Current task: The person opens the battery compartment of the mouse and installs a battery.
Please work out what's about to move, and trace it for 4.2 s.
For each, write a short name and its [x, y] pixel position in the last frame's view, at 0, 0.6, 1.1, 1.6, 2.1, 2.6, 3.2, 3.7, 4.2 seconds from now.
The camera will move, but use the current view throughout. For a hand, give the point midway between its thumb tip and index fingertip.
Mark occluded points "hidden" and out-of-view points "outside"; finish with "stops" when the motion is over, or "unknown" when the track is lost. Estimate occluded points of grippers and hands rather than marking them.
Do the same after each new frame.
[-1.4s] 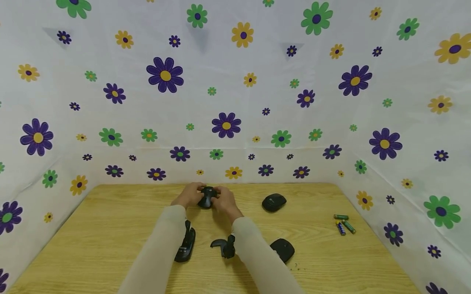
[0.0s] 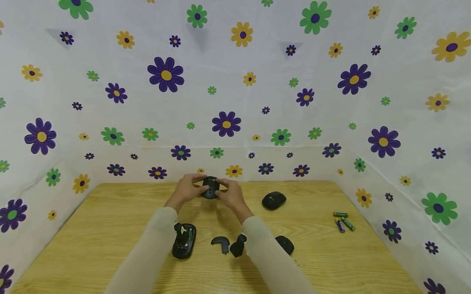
black wireless mouse: [210, 188] [214, 192] [218, 196] [218, 200] [220, 201] [221, 202] stops
left hand: [210, 181] [216, 186] [219, 191] [219, 194] [220, 195] [220, 197] stops
right hand: [218, 184] [220, 189] [222, 194] [224, 200] [224, 200] [225, 199] [227, 198] stops

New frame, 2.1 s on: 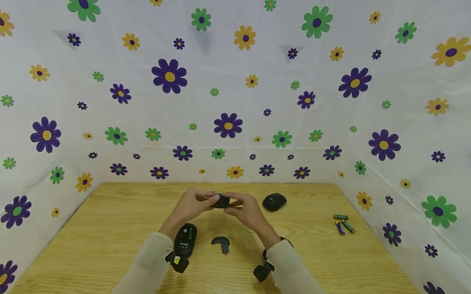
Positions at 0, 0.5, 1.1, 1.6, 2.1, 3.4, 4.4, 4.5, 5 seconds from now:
black wireless mouse: [221, 201] [222, 202] [222, 204] [222, 205] [223, 205] [219, 210] [221, 202] [221, 203] [224, 213]
black curved battery cover: hidden hidden hidden [223, 195] [224, 194] [212, 201] [219, 190] [219, 191] [225, 200]

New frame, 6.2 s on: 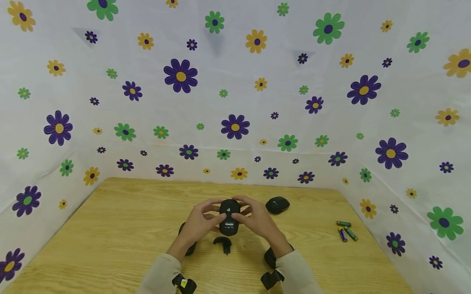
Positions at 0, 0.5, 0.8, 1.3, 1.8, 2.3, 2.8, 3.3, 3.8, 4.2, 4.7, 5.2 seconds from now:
black wireless mouse: [230, 217] [227, 218] [228, 218] [231, 219] [230, 218] [228, 218] [226, 218] [224, 218] [217, 214] [214, 214] stops
left hand: [228, 206] [226, 207] [227, 207] [230, 208] [229, 208] [227, 208] [224, 209] [222, 208] [216, 204] [213, 203] stops
right hand: [233, 205] [231, 205] [232, 206] [235, 206] [235, 205] [234, 202] [232, 201] [231, 198] [233, 194] [234, 197] [234, 202] [232, 203]

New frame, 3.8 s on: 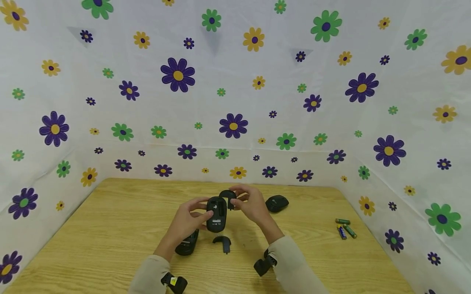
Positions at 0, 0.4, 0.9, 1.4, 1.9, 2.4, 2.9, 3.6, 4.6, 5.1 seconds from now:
black curved battery cover: [229, 196] [230, 198] [230, 203] [228, 205] stops
right hand: [232, 193] [233, 196] [233, 201] [231, 203] [231, 204] [231, 204] [230, 204] [230, 203] [246, 200] [264, 204]

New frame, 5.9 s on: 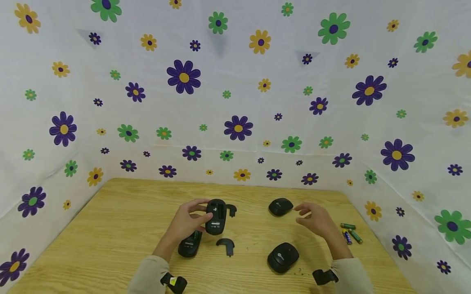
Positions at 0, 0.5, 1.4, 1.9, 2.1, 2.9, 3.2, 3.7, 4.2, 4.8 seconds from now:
blue and yellow battery: [347, 237] hidden hidden hidden hidden hidden hidden hidden hidden [323, 223]
right hand: [295, 213] [311, 216] [329, 220] [337, 226] [337, 226] [337, 229] stops

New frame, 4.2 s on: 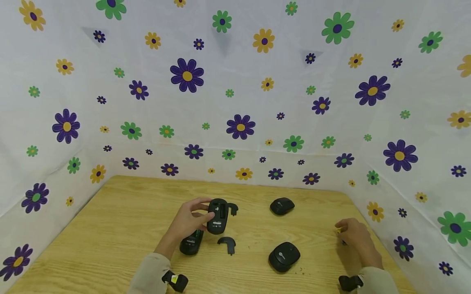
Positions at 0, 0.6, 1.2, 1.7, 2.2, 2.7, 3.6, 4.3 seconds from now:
blue and yellow battery: hidden [325, 223] [306, 214] [296, 208] [281, 207] [269, 207] [251, 209] [242, 209]

